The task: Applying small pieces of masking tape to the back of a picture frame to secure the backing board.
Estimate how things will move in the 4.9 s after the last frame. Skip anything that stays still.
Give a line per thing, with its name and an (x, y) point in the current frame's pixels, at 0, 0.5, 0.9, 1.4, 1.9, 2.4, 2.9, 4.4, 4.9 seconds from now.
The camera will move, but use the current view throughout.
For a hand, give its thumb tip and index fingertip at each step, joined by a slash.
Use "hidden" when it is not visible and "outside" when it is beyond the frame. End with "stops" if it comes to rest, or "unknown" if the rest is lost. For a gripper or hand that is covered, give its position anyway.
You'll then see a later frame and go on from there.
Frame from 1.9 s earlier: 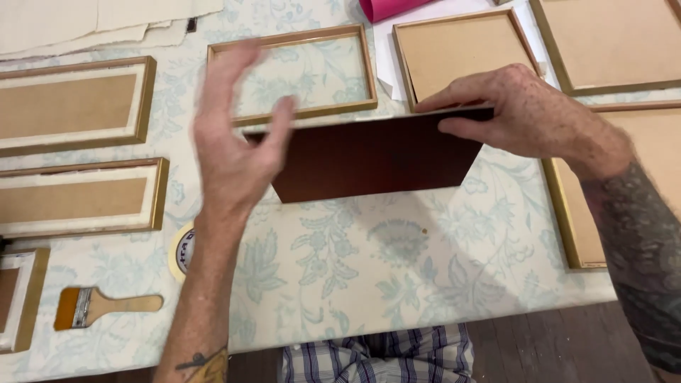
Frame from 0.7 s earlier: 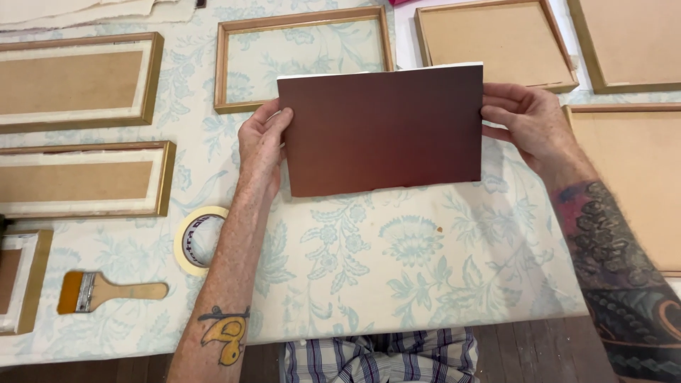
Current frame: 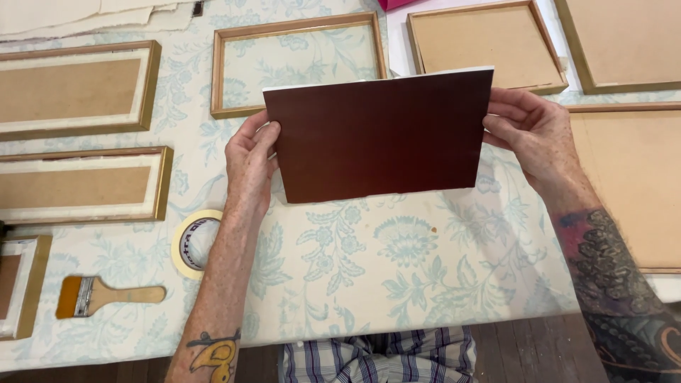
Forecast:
backing board with dark red picture: (380, 137) (381, 139) (384, 159) (392, 250) (382, 261) stops
roll of masking tape: (203, 244) (203, 244) (203, 244) (203, 244) (203, 244) (203, 244) (203, 244) (232, 246) (241, 245)
left hand: (275, 125)/(277, 109) (275, 130)/(275, 116) (272, 161)/(268, 146) (283, 286)/(295, 277) (267, 296)/(292, 288) (373, 234)/(366, 197) (330, 241)/(312, 217) (261, 264)/(248, 233) (265, 266)/(263, 226)
right hand: (483, 119)/(482, 95) (487, 123)/(486, 97) (500, 155)/(510, 121) (510, 279)/(501, 268) (495, 298)/(481, 285) (401, 229)/(386, 198) (402, 215)/(394, 193) (276, 256)/(264, 213) (277, 244)/(271, 227)

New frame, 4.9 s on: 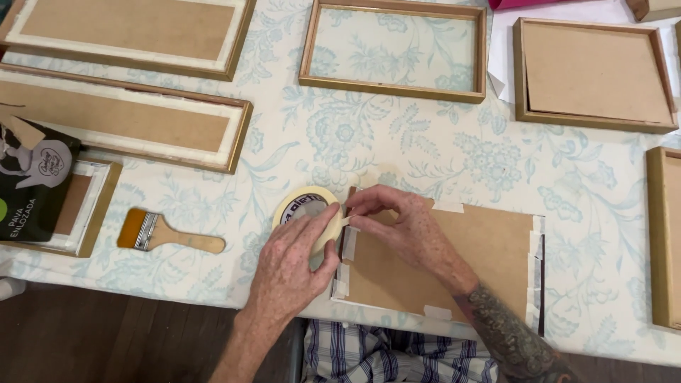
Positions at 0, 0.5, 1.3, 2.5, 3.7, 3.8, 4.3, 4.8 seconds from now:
roll of masking tape: (308, 218) (313, 221) (315, 235) (273, 200) stops
small piece of masking tape: hidden hidden hidden (507, 201) (523, 250) (520, 252) (480, 260) (487, 226)
left hand: (330, 244)/(337, 203) (346, 226)/(351, 226) (343, 231)/(346, 221) (499, 205)/(506, 202) (335, 257)/(347, 230) (348, 270)/(348, 231) (483, 272)/(484, 239) (490, 228)/(479, 223)
right hand: (350, 225)/(346, 207) (355, 229)/(354, 213) (354, 236)/(353, 223) (511, 211)/(499, 199) (534, 264)/(546, 259) (529, 265)/(541, 260) (492, 270)/(492, 261) (501, 237)/(494, 227)

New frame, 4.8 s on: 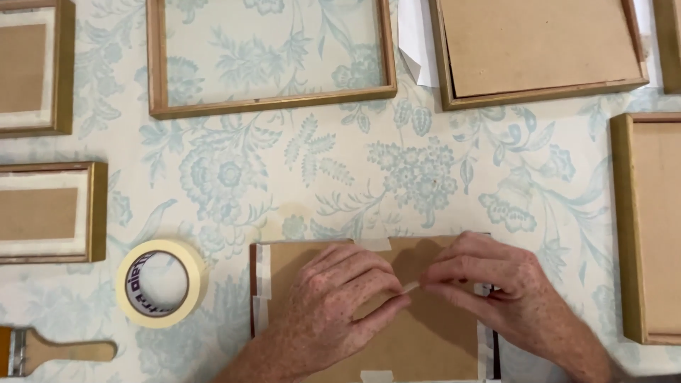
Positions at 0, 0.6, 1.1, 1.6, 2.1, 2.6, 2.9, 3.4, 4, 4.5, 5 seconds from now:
backing board with dark red picture: (375, 311) (375, 311) (369, 334) (377, 370) outside outside outside outside outside outside outside
small piece of masking tape: (411, 286) hidden hidden hidden (441, 363) (446, 356) (445, 360) (445, 355) (447, 352) (445, 347) (447, 354)
left hand: (411, 294)/(396, 292) (368, 273)/(361, 247) (366, 278)/(359, 270) (388, 354)/(388, 319) (424, 373)/(419, 362) (426, 367)/(419, 356) (423, 377)/(425, 365) (422, 372)/(420, 362) (424, 366)/(420, 360) (424, 366)/(421, 351) (423, 370)/(422, 360)
right hand: (431, 294)/(422, 280) outside outside (515, 381)/(508, 352) (458, 367)/(454, 348) (476, 356)/(465, 341) (478, 352)/(465, 336) (478, 346)/(471, 340) (480, 341)/(469, 337) (478, 337)/(470, 332) (481, 343)/(469, 339)

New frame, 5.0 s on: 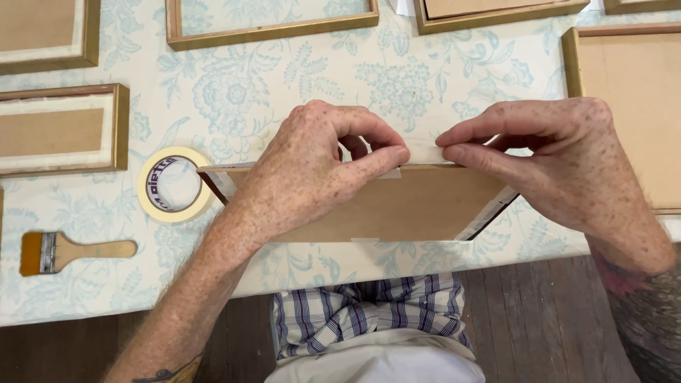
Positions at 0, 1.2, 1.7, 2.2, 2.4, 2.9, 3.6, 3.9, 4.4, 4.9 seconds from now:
backing board with dark red picture: (362, 204) (364, 204) (364, 203) (365, 205) (365, 205) (368, 179) (365, 192) stops
small piece of masking tape: (425, 153) (427, 154) (428, 159) (429, 162) (423, 164) (410, 108) (399, 120) (397, 121) (392, 122) (388, 124)
left hand: (405, 151)/(406, 163) (405, 152)/(406, 168) (398, 179)/(406, 165) (397, 173)/(410, 169) (408, 169)/(408, 171) (394, 116)/(391, 120) (382, 144)/(378, 119) (366, 145)/(380, 136) (381, 135)/(380, 127) (379, 138)/(386, 123)
right hand: (452, 145)/(442, 146) (462, 144)/(445, 146) (450, 172)/(440, 148) (448, 178)/(423, 166) (446, 172)/(423, 169) (421, 121)/(413, 118) (408, 137)/(406, 105) (411, 145)/(418, 132) (415, 143)/(410, 130) (400, 120)/(395, 121)

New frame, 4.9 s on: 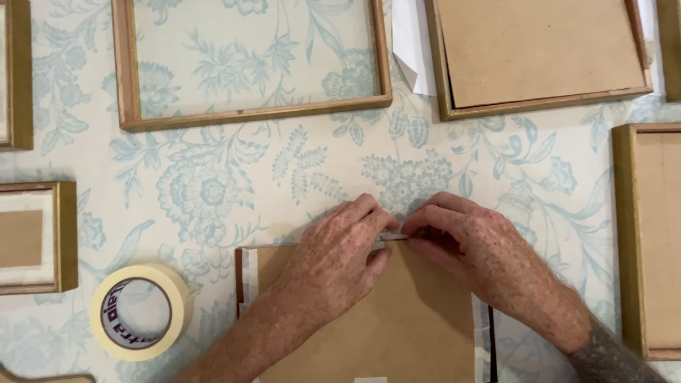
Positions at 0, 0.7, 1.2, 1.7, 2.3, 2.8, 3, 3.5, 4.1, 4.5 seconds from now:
left hand: (384, 249)/(392, 231) (386, 239)/(385, 233) (384, 232)/(386, 233) (386, 239)/(386, 237) (388, 241)/(386, 243) (385, 243)/(387, 247) (384, 242)/(388, 247) (387, 259)/(387, 249) (396, 277)/(390, 251) (398, 274)/(392, 255)
right hand: (411, 240)/(403, 235) (412, 238)/(402, 226) (410, 238)/(404, 229) (410, 243)/(405, 232) (413, 248)/(407, 235) (414, 253)/(408, 240) (415, 252)/(410, 240) (411, 256)/(411, 244) (427, 269)/(410, 241) (420, 282)/(404, 243)

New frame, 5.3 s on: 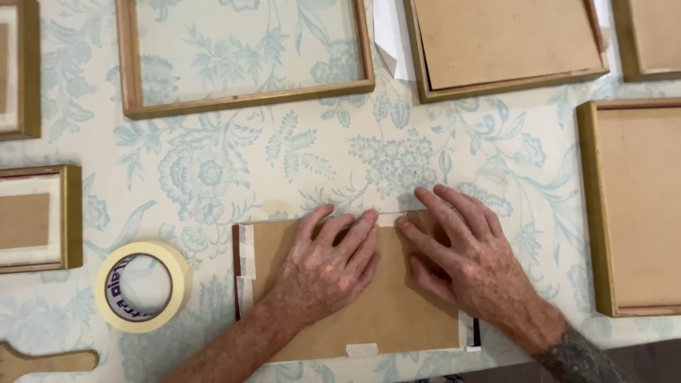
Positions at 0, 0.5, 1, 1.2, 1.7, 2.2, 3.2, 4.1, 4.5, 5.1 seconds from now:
backing board with dark red picture: (356, 285) (356, 285) (353, 286) (353, 304) outside outside outside (359, 312) (350, 268) (349, 277)
left hand: (378, 249)/(374, 226) (371, 260)/(371, 218) (351, 230)/(349, 214) (359, 254)/(355, 241) outside outside outside (361, 250)/(364, 231) (347, 211)/(342, 173) (180, 323)/(176, 290)
right hand: (411, 256)/(401, 222) (421, 285)/(429, 225) (407, 345)/(408, 334) (414, 353)/(410, 347) outside outside outside (436, 250)/(420, 216) (412, 211)/(401, 180) (335, 307)/(319, 283)

